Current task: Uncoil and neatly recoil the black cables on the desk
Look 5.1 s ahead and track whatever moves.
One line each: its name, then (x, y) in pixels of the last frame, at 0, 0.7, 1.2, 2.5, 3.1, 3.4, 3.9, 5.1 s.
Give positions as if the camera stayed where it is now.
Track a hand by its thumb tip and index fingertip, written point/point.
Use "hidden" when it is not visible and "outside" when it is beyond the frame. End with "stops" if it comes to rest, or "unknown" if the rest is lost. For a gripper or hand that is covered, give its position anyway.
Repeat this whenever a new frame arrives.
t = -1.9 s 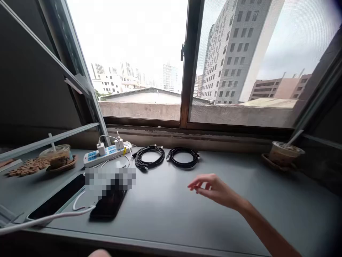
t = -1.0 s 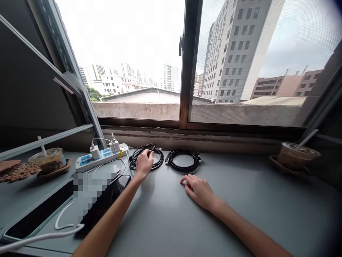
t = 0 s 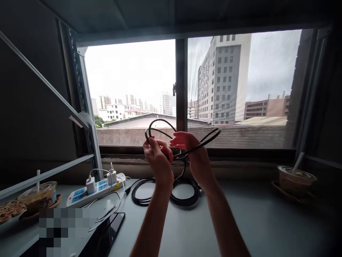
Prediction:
black cable: (179, 141) (171, 154) (185, 164) (185, 161) (184, 159) (186, 163) (190, 160) (196, 158)
left hand: (151, 136)/(155, 140) (122, 138)/(133, 149) (130, 136)/(131, 148) (139, 135)/(146, 154) (157, 135)/(158, 161) (185, 144)/(181, 170) (208, 168)/(195, 180) (185, 150)/(185, 164)
right hand: (186, 139)/(173, 136) (250, 132)/(242, 130) (308, 150)/(250, 149) unknown

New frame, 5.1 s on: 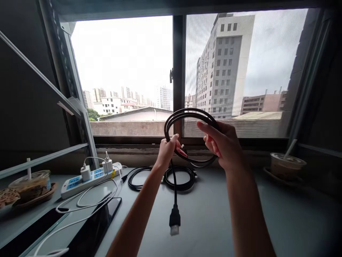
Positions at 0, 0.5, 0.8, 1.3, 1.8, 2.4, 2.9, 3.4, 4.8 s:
black cable: (191, 137) (200, 123) (189, 128) (180, 141) (180, 140) (180, 141) (171, 143) (172, 143) (180, 150)
left hand: (181, 135)/(180, 148) (191, 134)/(197, 143) (172, 126)/(175, 140) (167, 125)/(171, 126) (175, 125)/(165, 144) (181, 128)/(163, 147) (141, 118)/(147, 143) (157, 120)/(151, 138) (170, 139)/(167, 147)
right hand: (198, 122)/(210, 140) (213, 115)/(222, 139) (202, 121)/(208, 121) (188, 125)/(186, 116) (195, 120)/(190, 119) (185, 131)/(186, 131) (169, 145)/(194, 152) (180, 141)/(181, 124) (190, 147)/(189, 145)

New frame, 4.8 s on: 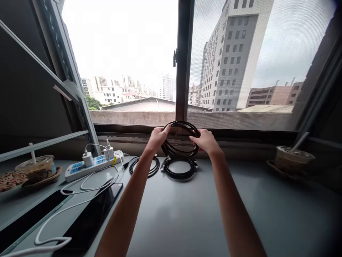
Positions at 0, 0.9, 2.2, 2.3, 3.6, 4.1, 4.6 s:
black cable: (181, 139) (178, 145) (180, 163) (179, 162) (181, 164) (180, 165) (178, 167)
left hand: (171, 127)/(167, 136) (170, 144)/(171, 144) (170, 156)/(166, 155) (173, 156)/(167, 152) (173, 157)/(172, 156) (174, 155)/(173, 154) (162, 129)/(163, 133)
right hand: (191, 137)/(191, 135) (185, 144)/(188, 145) (190, 157)/(192, 157) (191, 157)/(193, 157) (188, 155)/(190, 155) (190, 154)/(191, 154) (209, 131)/(208, 130)

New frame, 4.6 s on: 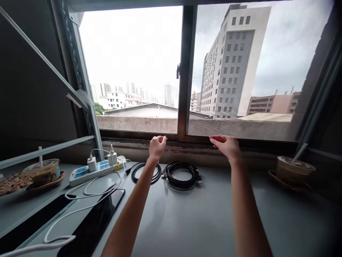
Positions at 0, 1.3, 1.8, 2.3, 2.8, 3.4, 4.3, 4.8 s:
black cable: (144, 173) (145, 174) (143, 172) (149, 161) (160, 138) (175, 148) (189, 133) (197, 135)
left hand: (165, 138)/(166, 141) (162, 167)/(161, 167) (162, 167)/(159, 168) unknown

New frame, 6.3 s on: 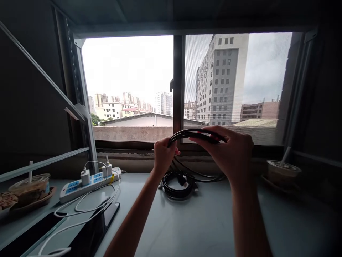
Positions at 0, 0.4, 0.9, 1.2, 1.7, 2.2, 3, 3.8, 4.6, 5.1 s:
black cable: (198, 155) (191, 152) (206, 139) (199, 148) (205, 156) (209, 141) (197, 136) (196, 137) (196, 143) (195, 145)
left hand: (177, 139)/(179, 149) (175, 138)/(166, 153) (190, 142)/(191, 160) (190, 149)/(183, 160) (208, 171)/(215, 192) (201, 159)/(211, 156) (179, 140)/(185, 137) (177, 137)/(183, 135) (175, 131)/(172, 121) (175, 132)/(178, 121)
right hand: (191, 136)/(200, 131) (193, 136)/(209, 148) (216, 127)/(235, 144) (202, 130)/(215, 145) (205, 135)/(209, 146) (216, 127)/(218, 132) (205, 130)/(217, 115) (207, 125)/(214, 116) (208, 127)/(208, 120) (206, 128)/(205, 118)

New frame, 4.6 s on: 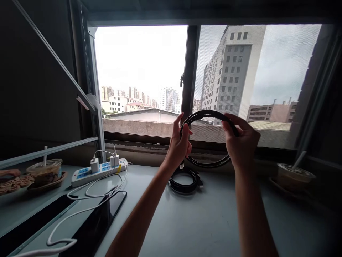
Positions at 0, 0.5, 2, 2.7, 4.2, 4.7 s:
black cable: (209, 138) (209, 140) (194, 155) (202, 160) (194, 147) (199, 146)
left hand: (188, 125)/(185, 114) (190, 125)/(192, 114) (185, 122)/(174, 145) (191, 126)/(185, 145) (177, 146)/(175, 153) (186, 142)/(180, 150)
right hand: (224, 122)/(224, 116) (222, 123)/(222, 113) (200, 134)/(195, 133) (200, 135)/(200, 130) (205, 124)/(209, 120) (210, 122)/(215, 117)

